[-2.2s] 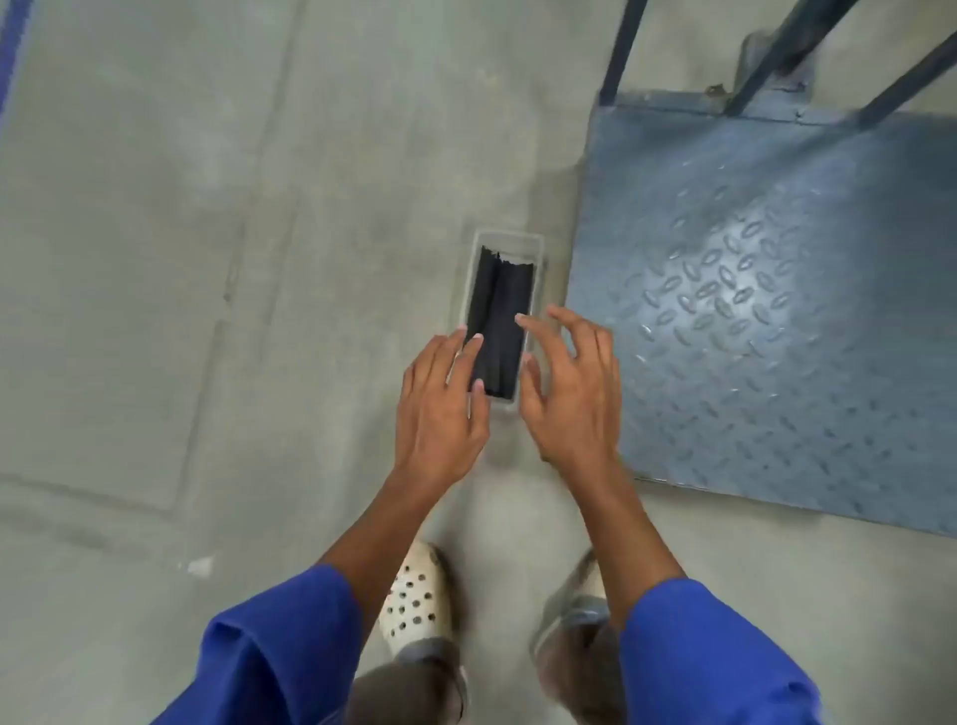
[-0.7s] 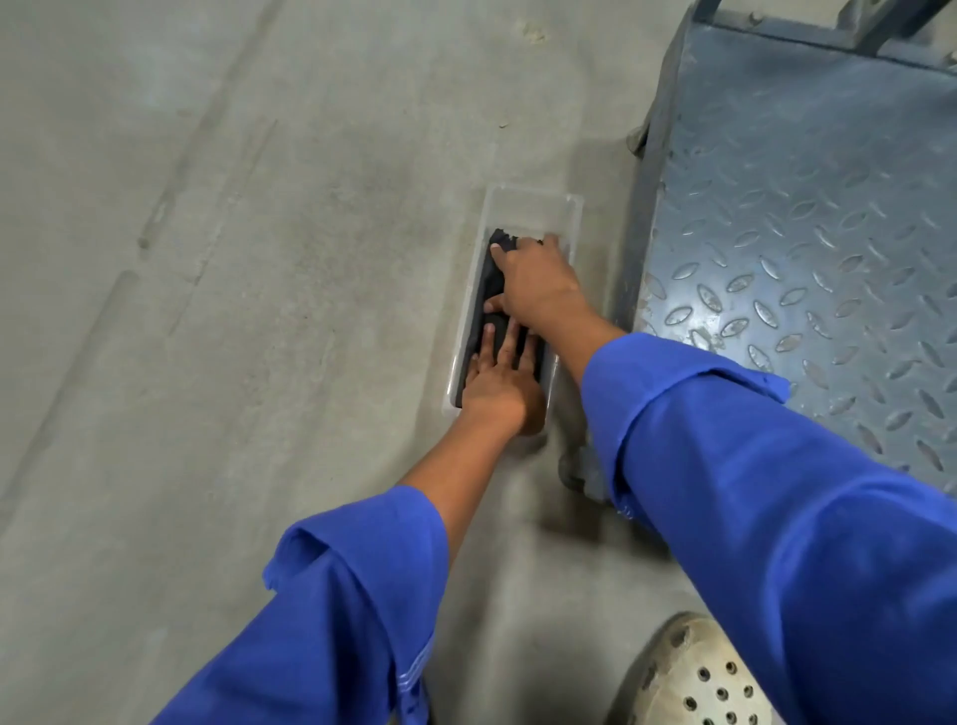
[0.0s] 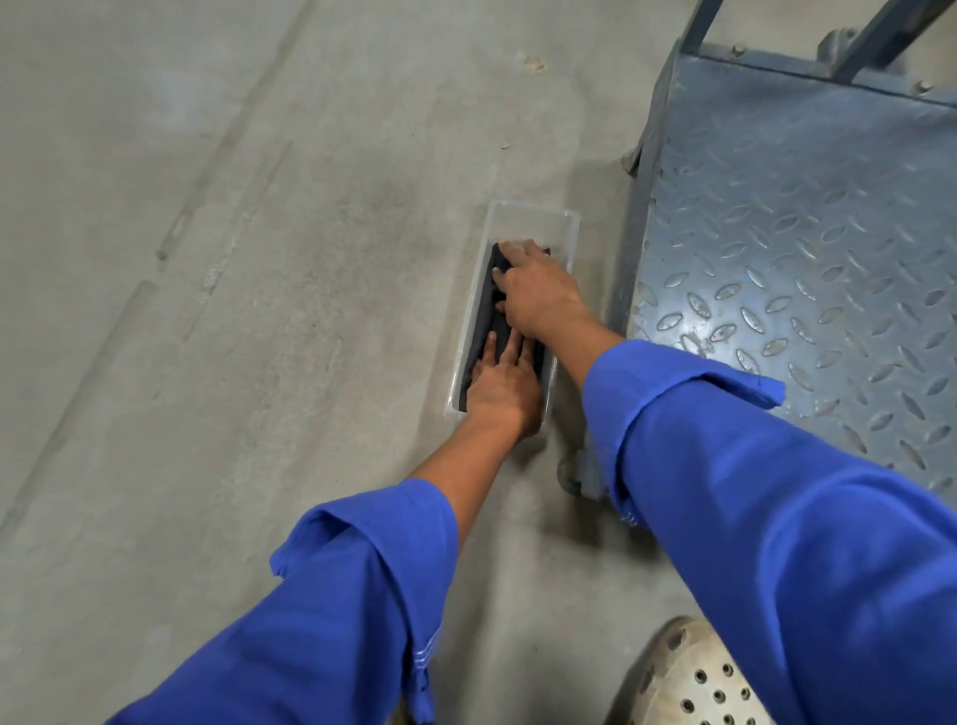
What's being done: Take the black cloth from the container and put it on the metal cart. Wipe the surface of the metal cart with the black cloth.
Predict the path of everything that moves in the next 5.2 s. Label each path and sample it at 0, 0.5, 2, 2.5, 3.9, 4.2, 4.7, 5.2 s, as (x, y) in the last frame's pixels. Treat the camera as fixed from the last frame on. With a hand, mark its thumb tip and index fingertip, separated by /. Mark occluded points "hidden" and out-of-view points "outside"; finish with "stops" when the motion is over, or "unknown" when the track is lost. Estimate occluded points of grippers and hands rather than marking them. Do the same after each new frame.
black folded cloth: (504, 324) (510, 319) (699, 179) (781, 333) (777, 339) (781, 339) (745, 226) (689, 205)
left hand: (515, 397)/(524, 329) (504, 389)/(530, 329) (674, 315)/(764, 190) (836, 464)/(807, 367) (693, 269)/(705, 210) (682, 284)/(674, 218) (675, 298)/(660, 232) (664, 332)/(646, 266)
right hand: (505, 292)/(500, 265) (539, 313)/(506, 302) (725, 69)/(701, 60) (775, 291)/(786, 230) (761, 318)/(808, 269) (760, 309)/(799, 251) (717, 203)/(718, 149) (655, 183)/(640, 138)

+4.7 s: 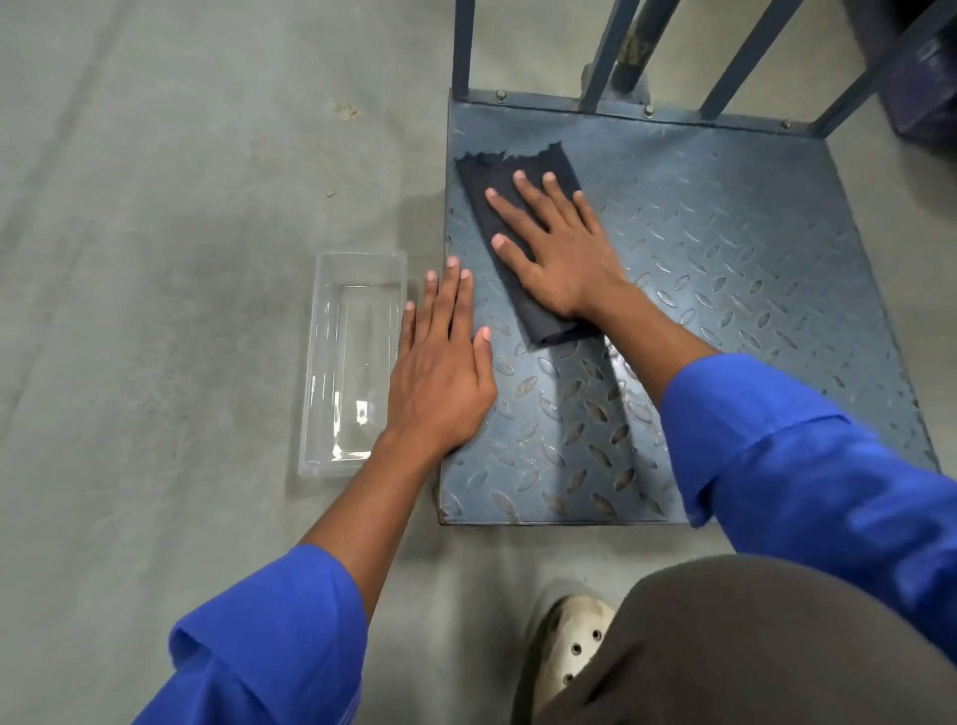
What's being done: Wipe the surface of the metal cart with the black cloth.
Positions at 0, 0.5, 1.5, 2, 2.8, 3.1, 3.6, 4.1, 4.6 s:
black folded cloth: (538, 244) (488, 231) (502, 186) (522, 190) (540, 188) (546, 197) (544, 174) (522, 213) (504, 304)
left hand: (478, 324)/(457, 266) (475, 356)/(450, 299) (475, 353)/(452, 294) (474, 350)/(450, 293) (479, 344)/(452, 284) (478, 328)/(456, 269) (481, 328)/(454, 269) (480, 327)/(446, 272) (468, 398)/(442, 339)
right hand: (498, 234)/(493, 185) (442, 224)/(424, 184) (459, 175)/(446, 134) (469, 180)/(473, 133) (490, 173)/(499, 130) (502, 186)/(504, 142) (497, 159)/(500, 119) (475, 200)/(471, 155) (457, 311)/(434, 264)

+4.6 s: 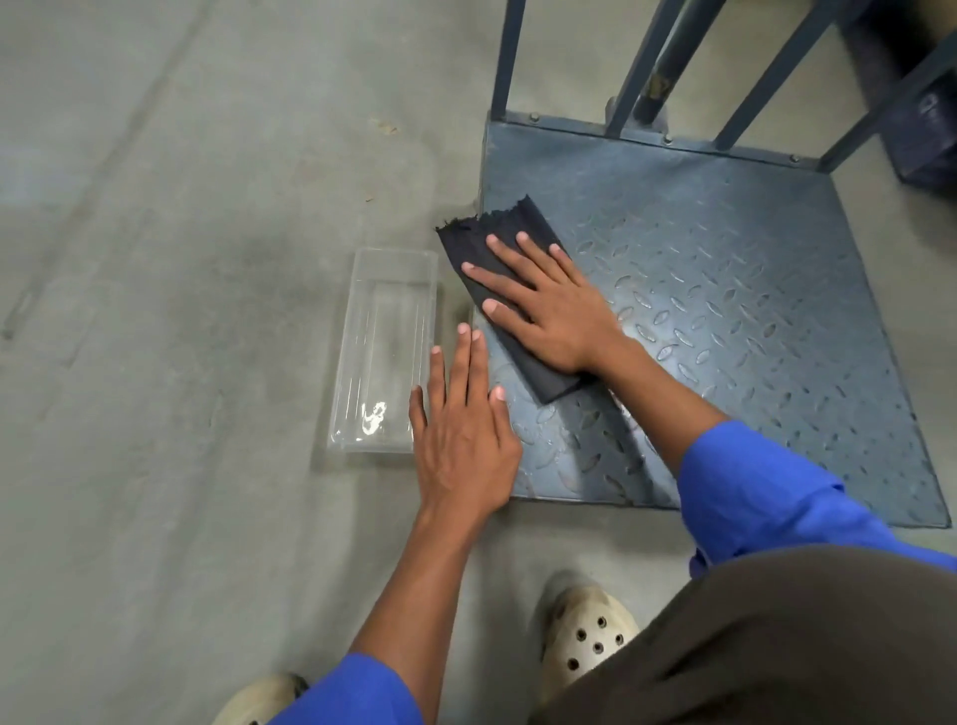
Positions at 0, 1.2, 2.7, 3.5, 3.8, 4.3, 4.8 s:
black folded cloth: (531, 299) (513, 321) (566, 368) (599, 352) (522, 436) (540, 449) (544, 433)
left hand: (493, 381)/(472, 327) (492, 405)/(472, 348) (496, 239)/(511, 205) (496, 240)/(515, 205) (495, 252)/(508, 214) (492, 274)/(499, 232) (490, 281)/(495, 238)
right hand: (487, 302)/(469, 259) (472, 314)/(454, 272) (527, 352)/(524, 303) (569, 340)/(562, 293) (487, 452)/(469, 398) (517, 476)/(501, 419) (502, 427)/(517, 366)

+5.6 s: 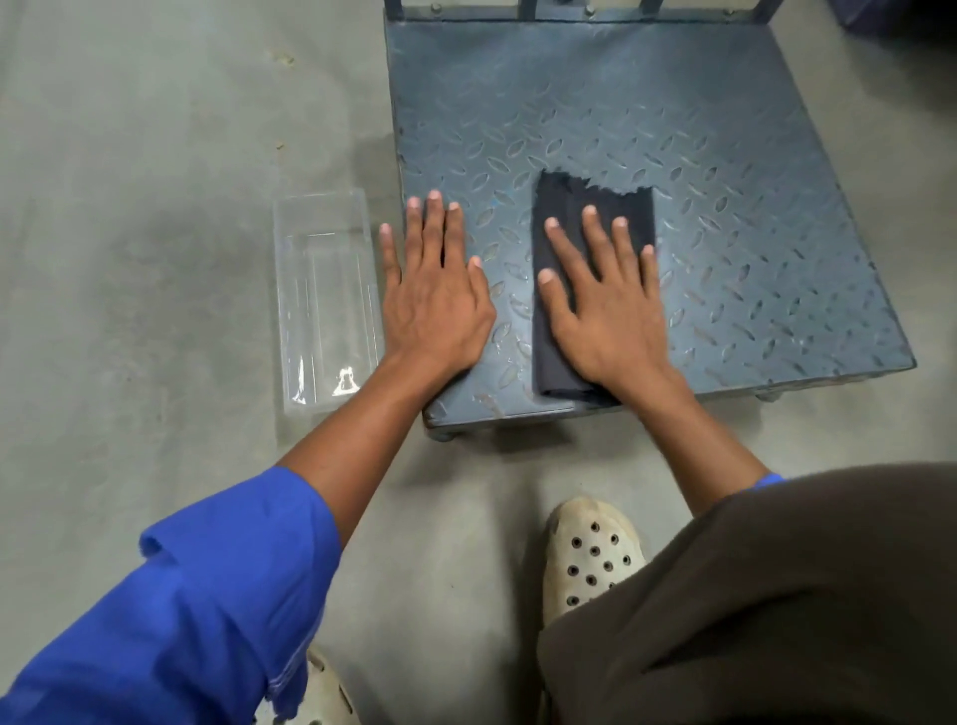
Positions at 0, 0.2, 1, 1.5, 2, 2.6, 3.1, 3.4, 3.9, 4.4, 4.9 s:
black folded cloth: (594, 290) (577, 288) (530, 268) (565, 334) (570, 316) (590, 210) (560, 139) (573, 104) (511, 89) (476, 88) (577, 88)
left hand: (469, 254)/(445, 198) (463, 237)/(439, 183) (456, 199)/(450, 149) (462, 202)/(450, 150) (467, 198)/(450, 146) (464, 150)/(446, 103) (447, 122)/(433, 76) (449, 116)/(435, 71) (450, 95)/(433, 51) (450, 109)/(417, 73) (459, 111)/(433, 65)
right hand: (549, 269)/(561, 215) (535, 275)/(538, 217) (491, 255)/(494, 195) (518, 326)/(526, 263) (527, 308)/(536, 248) (546, 187)/(555, 140) (516, 110)/(527, 71) (537, 74)/(544, 40) (470, 66)/(464, 29) (453, 79)/(424, 53) (544, 60)/(542, 28)

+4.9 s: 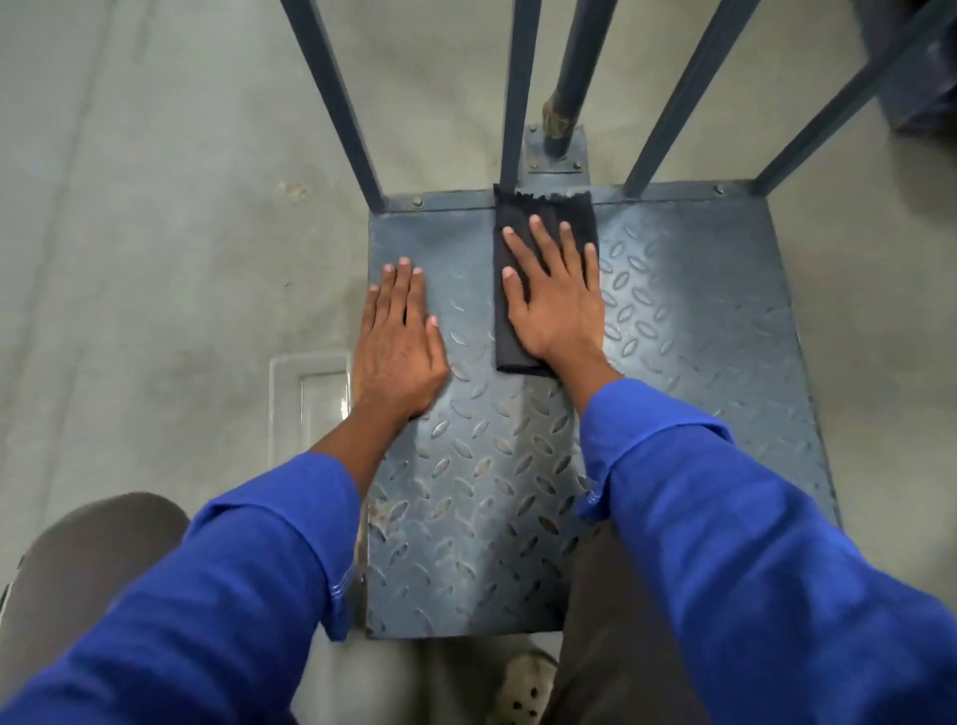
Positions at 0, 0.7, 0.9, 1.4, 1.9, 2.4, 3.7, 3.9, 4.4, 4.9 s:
black folded cloth: (547, 283) (420, 259) (443, 268) (540, 322) (582, 296) (599, 262) (602, 324) (606, 308) (608, 296) (609, 349)
left hand: (428, 313)/(407, 265) (439, 361)/(412, 313) (440, 358)/(411, 308) (456, 304)/(430, 256) (463, 279)/(438, 235) (465, 275)/(441, 232) (467, 269)/(443, 226) (469, 269)/(444, 225) (493, 276)/(473, 223) (475, 344)/(471, 286)
right hand: (513, 262)/(517, 221) (402, 261)/(368, 239) (416, 266)/(396, 232) (504, 311)/(517, 265) (552, 277)/(561, 235) (571, 241)/(581, 203) (563, 303)/(586, 261) (570, 285)/(595, 243) (570, 272)/(590, 231) (573, 322)/(602, 280)

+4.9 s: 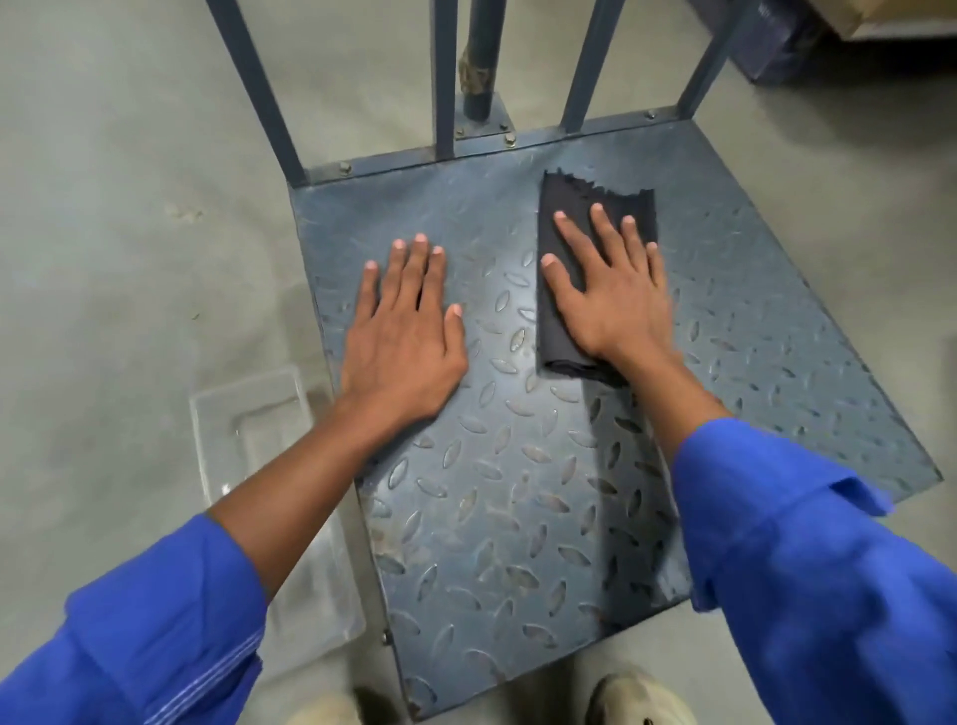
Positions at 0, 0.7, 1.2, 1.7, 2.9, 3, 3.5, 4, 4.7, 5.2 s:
black folded cloth: (598, 278) (561, 346) (601, 349) (606, 349) (604, 450) (655, 449) (698, 436) (710, 427) (746, 478) (732, 503)
left hand: (454, 297)/(430, 238) (458, 299)/(435, 241) (472, 326)/(453, 265) (485, 353)/(465, 288) (502, 375)/(481, 308) (504, 375)/(482, 308) (516, 395)/(494, 326) (543, 434)/(526, 358) (616, 473)/(658, 405) (612, 489)/(632, 409)
right hand: (554, 254)/(569, 208) (521, 330)/(526, 272) (562, 330)/(569, 274) (567, 329)/(569, 275) (558, 428)/(573, 368) (613, 422)/(631, 364) (656, 395)/(688, 350) (668, 389)/(698, 344) (711, 430)/(750, 391) (703, 451)/(746, 409)

